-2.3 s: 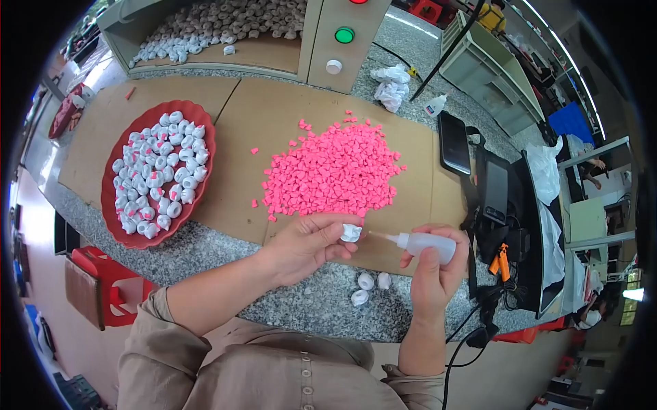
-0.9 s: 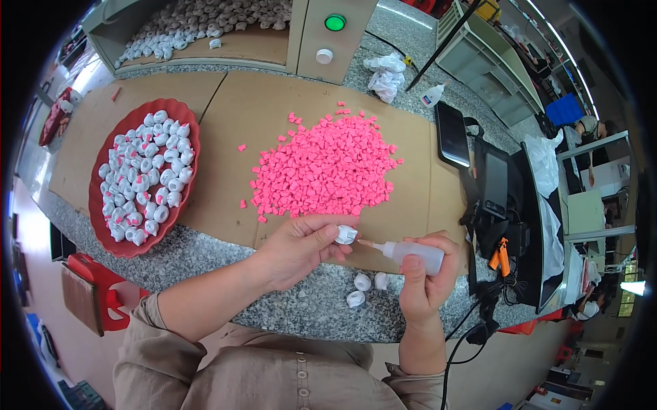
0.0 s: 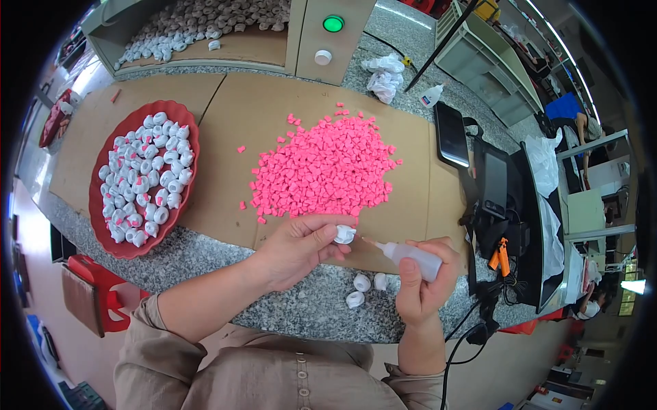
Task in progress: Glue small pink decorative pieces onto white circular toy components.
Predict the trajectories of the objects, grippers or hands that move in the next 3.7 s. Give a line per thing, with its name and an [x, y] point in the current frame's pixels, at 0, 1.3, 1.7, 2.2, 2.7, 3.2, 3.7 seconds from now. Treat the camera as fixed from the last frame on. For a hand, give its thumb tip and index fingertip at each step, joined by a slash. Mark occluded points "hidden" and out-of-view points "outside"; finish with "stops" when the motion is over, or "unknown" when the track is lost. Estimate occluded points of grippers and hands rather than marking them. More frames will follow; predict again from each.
translucent glue bottle: [413, 259] [409, 261] [447, 228] [426, 217] [413, 204] [393, 250] [390, 248]
right hand: [403, 257]/[424, 243] [400, 257]/[418, 243] [441, 232]/[445, 219] [414, 205]/[417, 197] [390, 199]/[394, 196] [372, 236]/[372, 230] [358, 244]/[362, 236]

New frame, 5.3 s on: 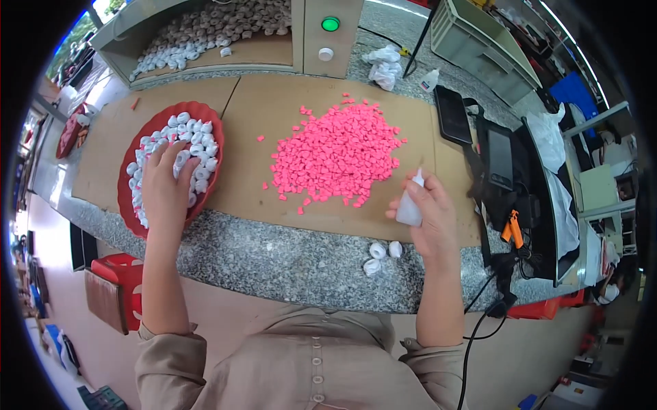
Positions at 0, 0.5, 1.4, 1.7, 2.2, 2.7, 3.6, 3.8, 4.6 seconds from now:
translucent glue bottle: [411, 203] [439, 191] [418, 216] [416, 217] [416, 217] [411, 222] stops
white round toy component: [372, 266] [357, 230] [355, 205] stops
left hand: [196, 156]/[187, 147] [360, 236]/[367, 222] [348, 202]/[358, 196] stops
right hand: [414, 181]/[412, 176] [438, 188]/[438, 178] [415, 214]/[426, 204] [413, 214]/[422, 205] [413, 213]/[423, 205] [401, 220]/[418, 207] [401, 224]/[419, 211] [403, 220]/[419, 209] [408, 218]/[422, 207]

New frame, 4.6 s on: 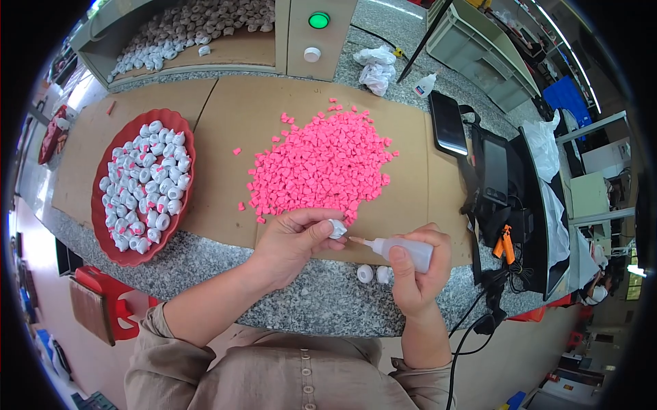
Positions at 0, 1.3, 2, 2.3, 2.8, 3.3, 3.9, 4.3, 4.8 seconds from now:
translucent glue bottle: [403, 252] [391, 214] [375, 235] [375, 231] [375, 229] [383, 228] [400, 216] [419, 203] [428, 227]
white round toy component: [337, 229] [334, 227] [336, 228] [336, 228] [332, 227] [339, 226] [153, 187] hidden hidden
white round toy component: [364, 274] [364, 274] [364, 274] [364, 274] [364, 274] [364, 274] [364, 274] [353, 254] [337, 225]
small pink decorative piece: hidden [364, 211] [342, 232] [340, 233] hidden hidden hidden hidden hidden
right hand: [395, 246]/[412, 234] [369, 215]/[370, 210] [346, 237]/[349, 230] [346, 235]/[348, 225] [349, 233]/[349, 226] [356, 230]/[358, 224] [402, 196]/[395, 196] [426, 196]/[420, 187] [411, 229]/[433, 209]

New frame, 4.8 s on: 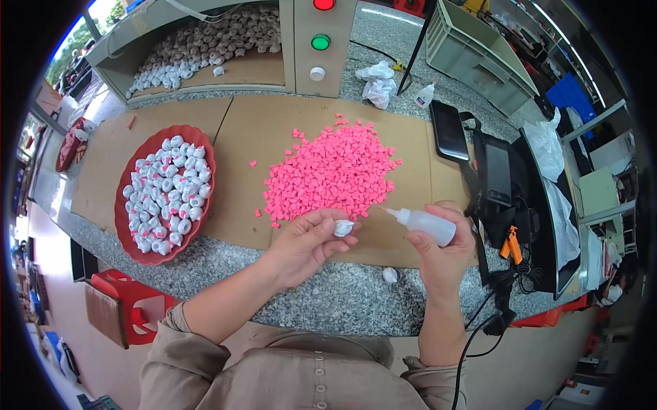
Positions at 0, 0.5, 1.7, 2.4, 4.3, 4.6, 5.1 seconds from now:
translucent glue bottle: [427, 225] [413, 238] [408, 240] [406, 246] [402, 246] [408, 244] [406, 242]
right hand: [411, 228]/[431, 209] [408, 238]/[420, 225] [402, 237]/[413, 225] [394, 244]/[412, 230] [391, 243]/[408, 231] [399, 240]/[417, 228] [400, 239]/[417, 226]

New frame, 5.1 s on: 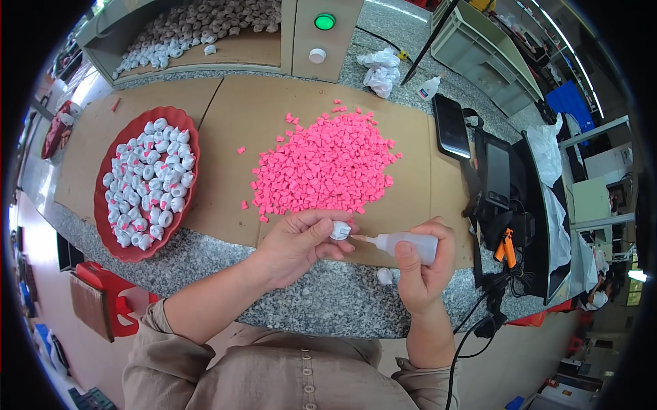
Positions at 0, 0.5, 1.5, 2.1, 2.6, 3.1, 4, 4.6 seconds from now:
translucent glue bottle: [409, 246] [419, 209] [397, 237] [388, 239] [398, 235] [395, 229] [423, 215] [435, 200]
white round toy component: [338, 227] [335, 225] [344, 227] [344, 231] [355, 228] [355, 231] [164, 176] hidden
right hand: [402, 243]/[421, 229] [417, 205]/[422, 191] [365, 230]/[364, 222] [354, 231]/[359, 224] [363, 229]/[367, 225] [363, 227]/[366, 223] [413, 196]/[410, 196] [445, 195]/[442, 186]

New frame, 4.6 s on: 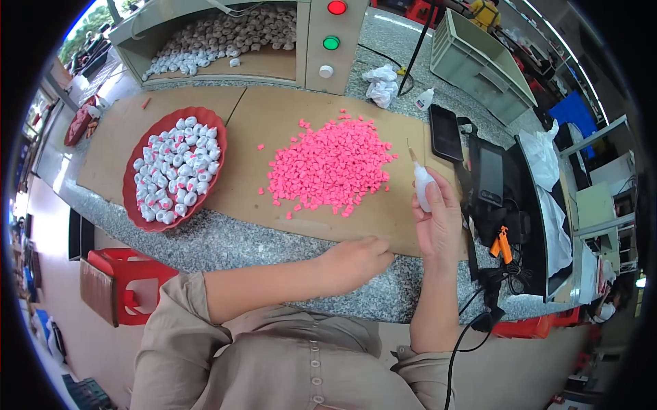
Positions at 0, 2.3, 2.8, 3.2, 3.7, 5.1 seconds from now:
translucent glue bottle: [424, 188] [402, 223] [390, 233] [400, 228] [399, 227] [412, 193]
left hand: [378, 265]/[386, 251] [335, 208]/[348, 202] stops
right hand: [432, 182]/[431, 177] [396, 220]/[410, 208] [371, 236]/[396, 218] [385, 227]/[406, 212] [388, 225]/[406, 213] [397, 186]/[400, 184]

